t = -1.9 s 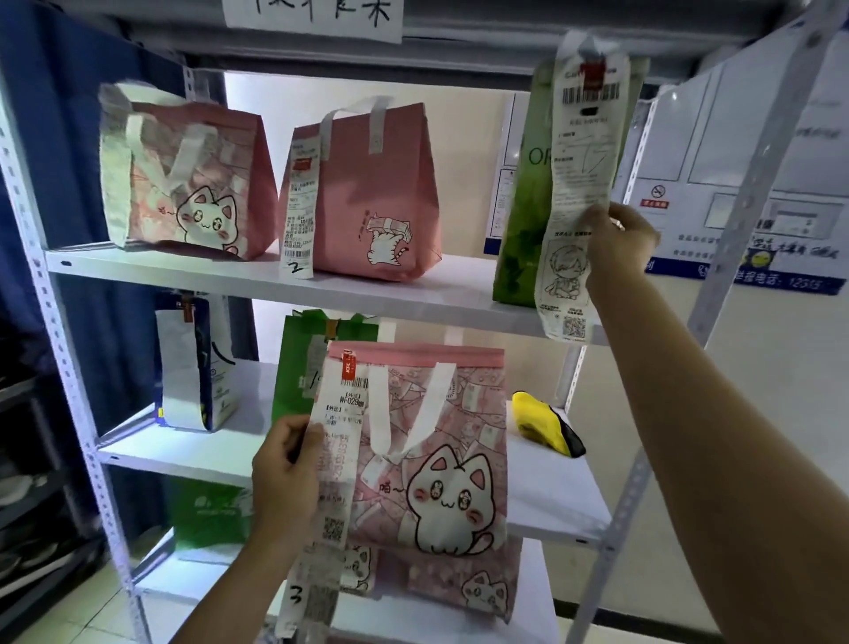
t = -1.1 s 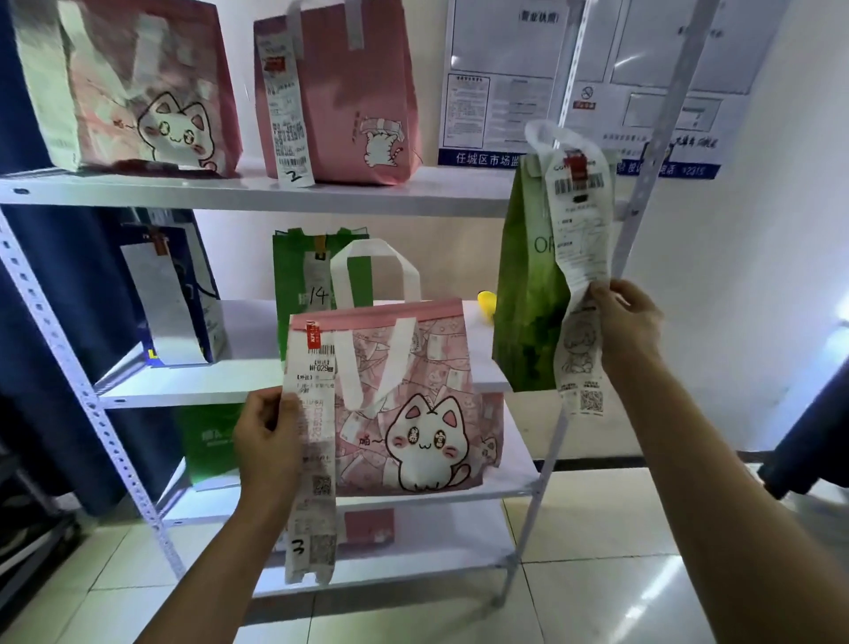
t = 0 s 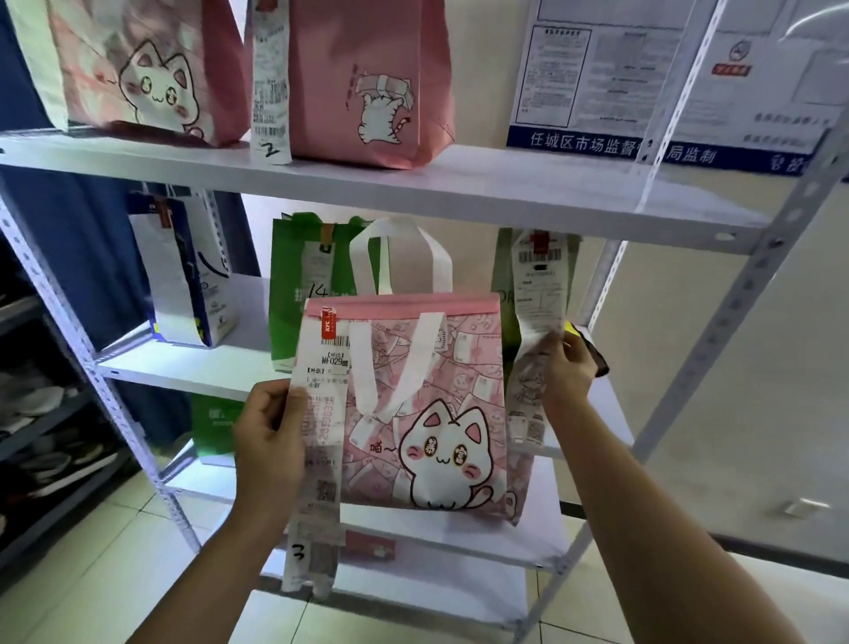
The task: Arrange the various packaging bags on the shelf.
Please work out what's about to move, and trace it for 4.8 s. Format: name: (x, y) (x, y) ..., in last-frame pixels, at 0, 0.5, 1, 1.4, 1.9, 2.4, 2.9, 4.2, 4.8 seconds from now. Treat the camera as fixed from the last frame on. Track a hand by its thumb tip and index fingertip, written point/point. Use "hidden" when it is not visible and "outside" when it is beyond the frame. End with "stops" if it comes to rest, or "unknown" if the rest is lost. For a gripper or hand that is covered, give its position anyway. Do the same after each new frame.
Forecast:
green coffee bag with long receipt: (533, 312) (526, 320) (542, 320) (533, 327) (521, 336) stops
pink cat bag with receipt marked 3: (405, 402) (413, 398) (407, 405) (439, 382) (601, 91) (654, 53) (631, 82) (559, 152) (559, 152)
left hand: (299, 391)/(304, 390) (316, 384)/(319, 386) (296, 383)/(300, 383) (308, 362)/(319, 356) (391, 88)/(415, 64) (514, 116)/(513, 79) (538, 129)/(519, 94) (366, 342)/(380, 327) (224, 347)/(237, 327)
right hand: (555, 334)/(550, 336) (536, 338)/(540, 334) (546, 372)/(539, 367) (553, 391)/(536, 380) (848, 55)/(830, 37) (848, 20)/(783, 45) (723, 119)/(721, 95) (465, 331)/(463, 308) (341, 333)/(369, 316)

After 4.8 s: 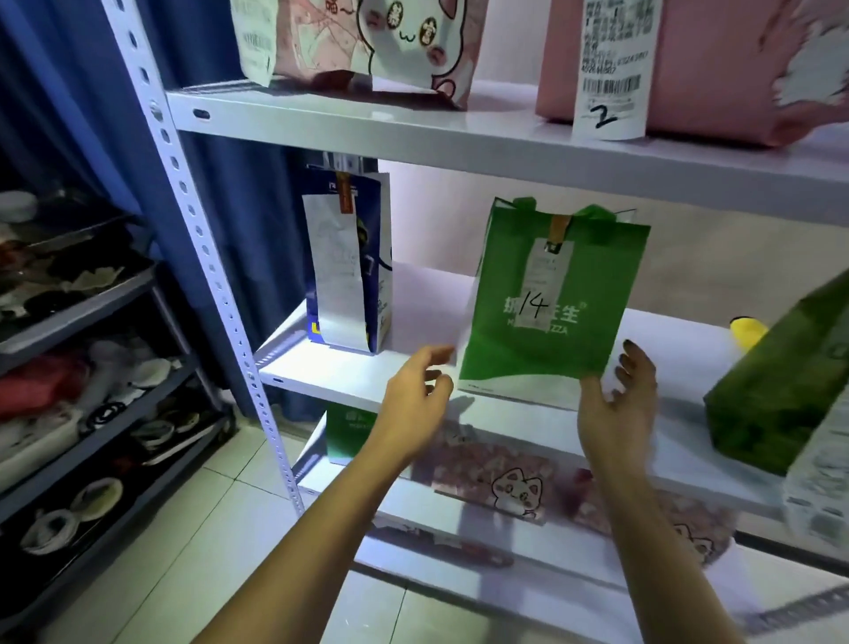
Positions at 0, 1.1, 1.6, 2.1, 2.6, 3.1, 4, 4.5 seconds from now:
green coffee bag with long receipt: (793, 385) (793, 385) outside (825, 364) (793, 371) (643, 461) (453, 609) (430, 558)
left hand: (445, 375)/(453, 347) (549, 393)/(551, 367) (776, 417)/(773, 377) (779, 419)/(776, 382) (761, 420)/(747, 399) (614, 503)/(599, 489) (435, 591)/(429, 589) (418, 558)/(418, 553)
right hand: (590, 365)/(624, 343) (723, 435)/(749, 410) outside outside (842, 436)/(828, 423) (671, 515)/(665, 513) (481, 639)/(470, 642) (515, 543)/(512, 534)

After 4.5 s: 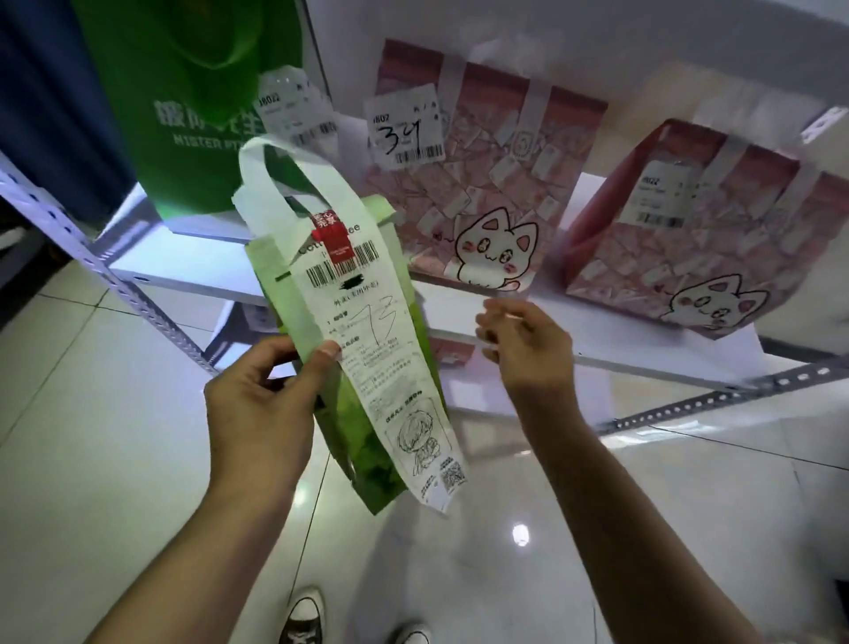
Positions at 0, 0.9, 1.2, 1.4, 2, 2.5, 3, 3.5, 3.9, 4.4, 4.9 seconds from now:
green coffee bag with long receipt: (352, 348) (356, 338) (349, 350) (330, 354) (282, 412) hidden hidden hidden hidden outside outside
pink cat bag with label marked 34: (475, 173) (464, 157) (457, 158) (473, 181) (607, 361) outside outside outside outside outside outside
left hand: (326, 346)/(325, 336) (316, 331)/(317, 322) (305, 338)/(308, 331) (282, 346)/(287, 337) (237, 364)/(244, 356) (347, 317)/(357, 315) (786, 258)/(678, 256) outside/(831, 241) outside (835, 274)/(803, 271) (606, 469)/(595, 435)
right hand: (499, 312)/(492, 301) (509, 210)/(538, 203) (518, 193)/(522, 195) (537, 226)/(536, 227) (787, 449)/(785, 457) unknown

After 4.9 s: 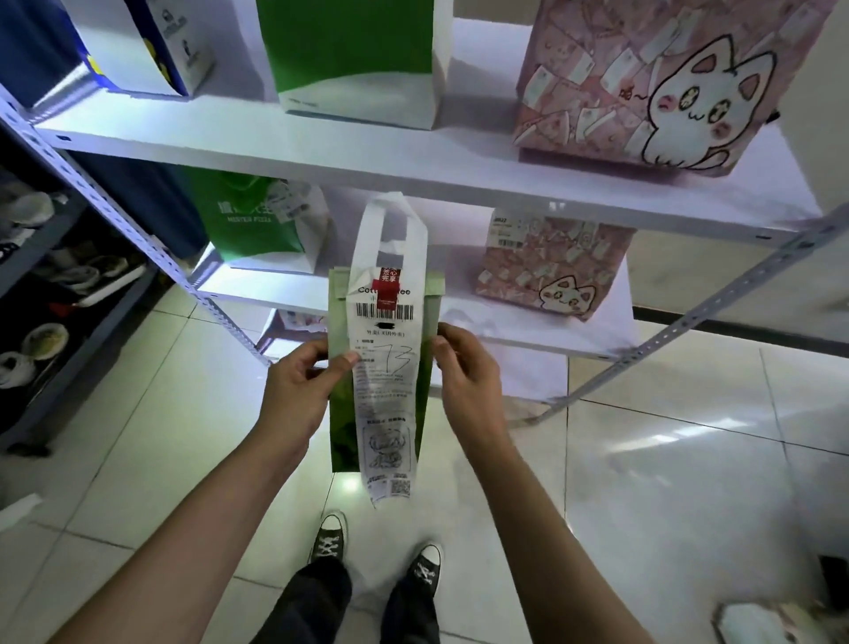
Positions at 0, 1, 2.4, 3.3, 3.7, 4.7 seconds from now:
green coffee bag with long receipt: (382, 372) (286, 363) (400, 250) (392, 256) (396, 248) (396, 248)
left hand: (352, 353)/(354, 343) (280, 381)/(276, 360) (349, 296)/(362, 281) (359, 311)/(358, 282) (343, 334)/(351, 315) (232, 285)/(216, 258)
right hand: (438, 340)/(427, 329) (335, 358)/(316, 357) (408, 284)/(405, 273) (400, 303)/(405, 286) (402, 332)/(406, 317) (291, 261)/(307, 238)

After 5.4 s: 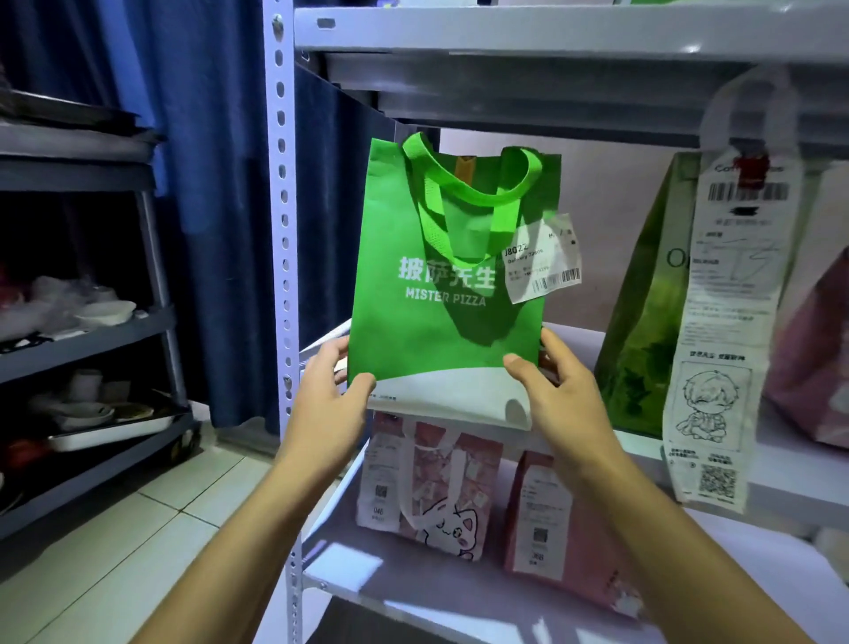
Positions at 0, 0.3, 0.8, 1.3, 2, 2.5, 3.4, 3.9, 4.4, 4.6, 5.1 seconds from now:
green Mister Pizza bag with barcode tag: (451, 285) (436, 294) (304, 475) (430, 595) outside (810, 601) (767, 594) stops
pink cat bag with receipt 046: (427, 485) (427, 485) (427, 485) (427, 485) (427, 485) (427, 485) (427, 485) (427, 485) (439, 477) (442, 477) (420, 536)
left hand: (365, 377)/(375, 336) (335, 414)/(340, 367) outside/(207, 617) outside outside outside/(750, 643) outside/(682, 632) (464, 567)/(473, 551) (362, 530)/(362, 490) (357, 528)/(371, 498) (345, 597)/(348, 568)
right hand: (503, 354)/(503, 322) (503, 400)/(502, 358) (412, 590)/(390, 607) outside/(508, 636) outside outside outside/(749, 636) (544, 583)/(534, 563) (474, 543)/(474, 515) (483, 542)/(480, 507) (486, 579)/(487, 559)

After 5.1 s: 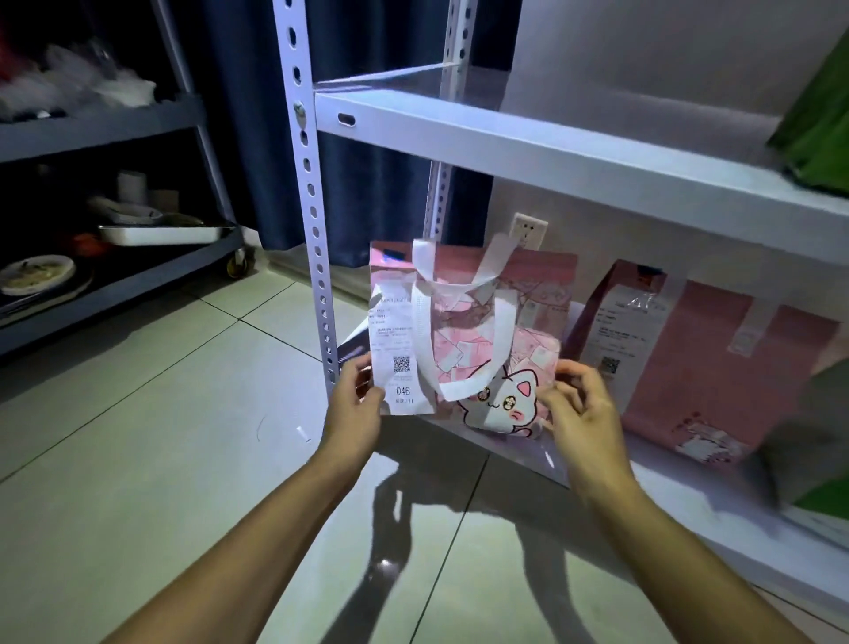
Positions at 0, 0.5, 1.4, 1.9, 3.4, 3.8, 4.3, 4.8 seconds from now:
green coffee bag with long receipt: (819, 133) (819, 133) (819, 133) (819, 133) outside outside outside outside
pink cat bag with receipt 046: (467, 339) (402, 303) outside outside outside stops
left hand: (378, 389)/(383, 362) (269, 442)/(265, 371) (381, 55)/outside (407, 55)/outside outside outside outside outside
right hand: (543, 392)/(548, 371) (560, 392)/(571, 322) outside (617, 45)/outside outside outside outside unknown

